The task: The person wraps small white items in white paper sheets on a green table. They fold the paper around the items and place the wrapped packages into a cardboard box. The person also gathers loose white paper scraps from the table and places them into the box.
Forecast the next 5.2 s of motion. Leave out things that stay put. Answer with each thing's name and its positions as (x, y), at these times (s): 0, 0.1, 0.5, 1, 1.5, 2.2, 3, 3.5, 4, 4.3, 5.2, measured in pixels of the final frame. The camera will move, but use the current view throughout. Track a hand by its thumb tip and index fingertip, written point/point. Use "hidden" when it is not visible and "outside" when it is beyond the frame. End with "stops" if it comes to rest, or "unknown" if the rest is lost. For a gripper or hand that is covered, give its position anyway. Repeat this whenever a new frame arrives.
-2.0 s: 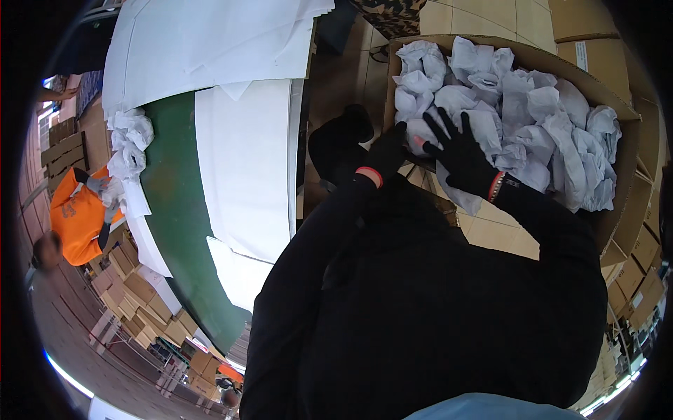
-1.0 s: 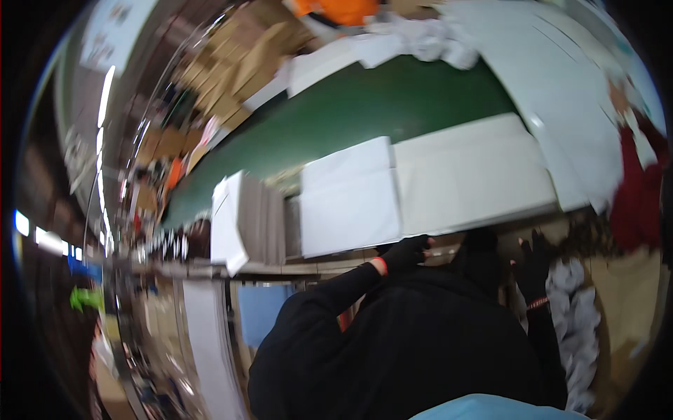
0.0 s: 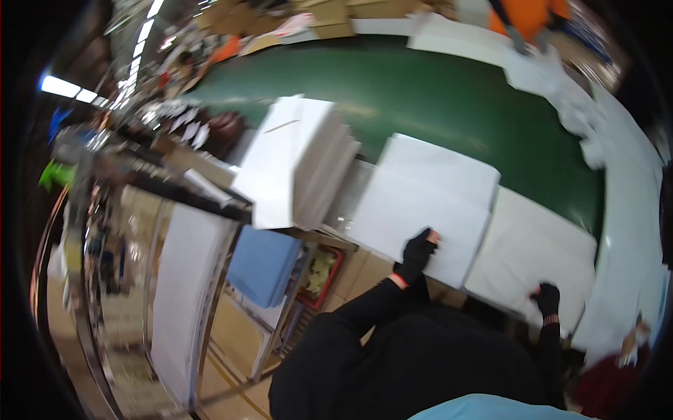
cream tissue paper sheet: (531, 257) (535, 259) (542, 264) (461, 268) (441, 270) (431, 270) (451, 282) (450, 289) (395, 195) (423, 228) (426, 210)
cream tissue paper sheet: hidden hidden hidden (540, 257) (540, 257) (535, 259) (517, 277) (489, 299) (438, 200) (442, 230) (439, 220)
left hand: (435, 233)/(437, 240) (429, 242)/(430, 253) (472, 266)/(470, 237) (453, 241)/(451, 208) (433, 259)/(431, 227) (430, 269)/(430, 237) (436, 272)/(432, 236) (449, 277)/(452, 240) (407, 213)/(409, 196) (424, 236)/(422, 211) (425, 224)/(428, 195)
right hand: (528, 298)/(539, 295) (531, 291)/(540, 288) (536, 278)/(536, 269) (521, 303)/(531, 295) (524, 292)/(541, 284) (531, 281)/(538, 282) (565, 271)/(559, 255) (515, 296)/(513, 288) (488, 281)/(491, 275) (446, 278)/(450, 269) (455, 267)/(456, 260)

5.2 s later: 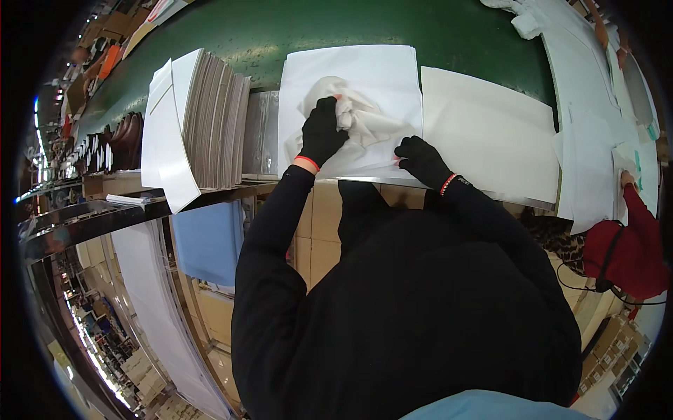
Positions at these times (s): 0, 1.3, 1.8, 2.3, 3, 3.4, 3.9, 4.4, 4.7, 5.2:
cream tissue paper sheet: (345, 115) (361, 135) (359, 143) hidden hidden hidden hidden hidden hidden hidden
cream tissue paper sheet: (363, 121) (352, 123) (362, 137) hidden hidden hidden hidden hidden hidden hidden
white wrapping paper sheet: (352, 105) (347, 115) (346, 129) (349, 126) (367, 101) (372, 72) (417, 159) (418, 201) (450, 201) (442, 193)
left hand: (349, 130)/(340, 98) (364, 146)/(359, 129) (365, 151)/(365, 145) (362, 144)/(356, 122) (356, 96)/(346, 95) (351, 80)/(341, 75) (428, 156)/(411, 115) (399, 180)/(388, 157) (453, 199)/(431, 155) (441, 199)/(419, 171)
right hand: (401, 165)/(399, 157) (382, 175)/(368, 147) (382, 158)/(371, 134) (381, 158)/(367, 127) (362, 174)/(359, 134) (349, 100)/(353, 91) (433, 190)/(426, 156) (430, 220)/(419, 198) (442, 207)/(431, 180) (442, 211)/(438, 181)

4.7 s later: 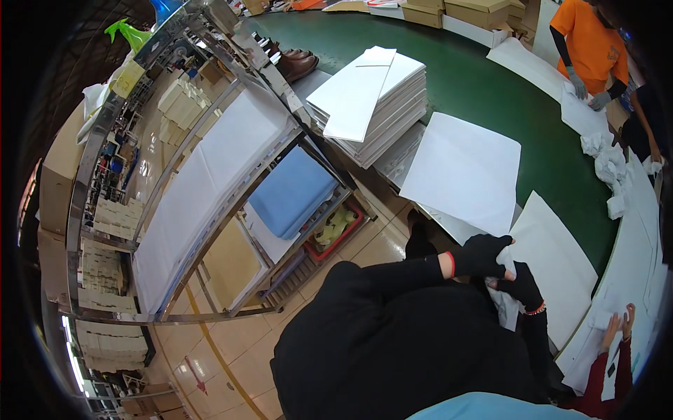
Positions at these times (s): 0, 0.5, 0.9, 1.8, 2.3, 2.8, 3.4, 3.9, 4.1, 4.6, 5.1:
white wrapping paper sheet: (505, 281) (506, 268) (512, 270) (520, 240) (521, 249) (520, 259) (515, 272) (524, 272) (521, 271) (504, 245) (511, 247)
left hand: (511, 277)/(512, 242) (508, 266)/(503, 244) (509, 242)/(509, 239) (519, 250)/(515, 235) (517, 257)/(513, 243) (525, 239)/(517, 242) (532, 236)/(525, 244) (541, 239)/(543, 251) (539, 252)/(537, 249) (515, 259)/(512, 225) (521, 263)/(515, 233)
right hand: (495, 285)/(498, 264) (496, 284)/(503, 265) (518, 309)/(522, 280) (525, 254)/(529, 238) (521, 261)/(529, 244) (525, 265)/(533, 248) (540, 278)/(526, 256) (566, 244)/(556, 214) (540, 238)/(553, 211) (504, 260)/(512, 239) (497, 269)/(505, 250)

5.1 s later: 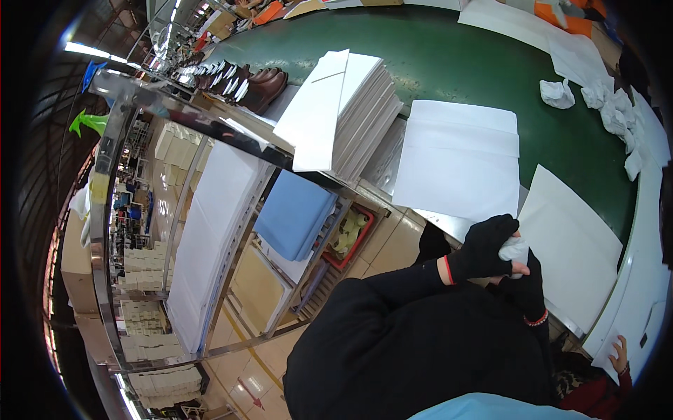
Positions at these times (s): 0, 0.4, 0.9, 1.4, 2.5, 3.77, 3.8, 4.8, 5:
white wrapping paper sheet: (512, 252) (526, 216) (480, 183) (491, 182) (492, 175) (495, 172) (494, 173) (500, 163) (498, 164)
left hand: (522, 272)/(514, 236) (468, 196)/(457, 166) (461, 202)/(456, 171) (453, 207)/(452, 173) unknown
right hand: (499, 277)/(508, 252) (517, 232)/(518, 216) (487, 201)/(474, 189) (502, 200)/(487, 189) (508, 191)/(479, 186) (515, 185)/(478, 177) (514, 187)/(477, 178) (515, 172)/(487, 166) (514, 173)/(487, 171)

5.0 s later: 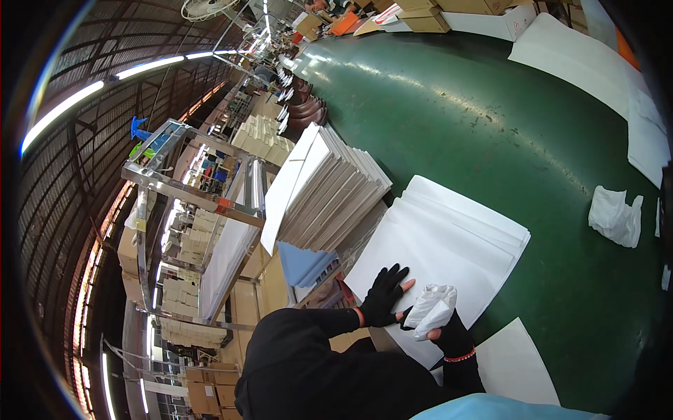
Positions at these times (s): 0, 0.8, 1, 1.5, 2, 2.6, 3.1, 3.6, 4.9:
left hand: (407, 311)/(414, 280) (372, 226)/(366, 208) (301, 152)/(291, 135) (285, 147)/(282, 135) (283, 150)/(282, 148) (288, 150)/(287, 154) (280, 108)/(290, 122) (253, 103)/(286, 111) unknown
right hand: (429, 334)/(423, 306) (433, 336)/(421, 303) (430, 337)/(421, 305) (431, 335)/(421, 301) (430, 335)/(422, 299) (429, 335)/(423, 299) (435, 329)/(425, 295) (431, 335)/(422, 298) (434, 332)/(426, 292)

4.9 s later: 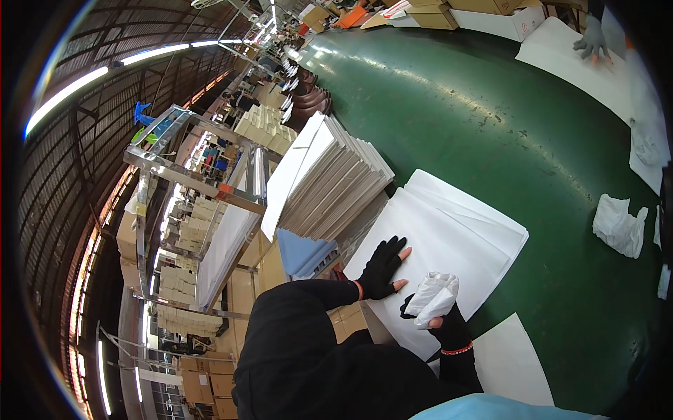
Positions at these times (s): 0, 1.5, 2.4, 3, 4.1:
white wrapping paper sheet: (432, 297) (434, 297) (434, 296) (410, 299) (363, 409)
right hand: (432, 324)/(425, 285) (438, 326)/(420, 293) (437, 321)/(425, 283) (402, 323)/(399, 289) (339, 409)/(358, 397)

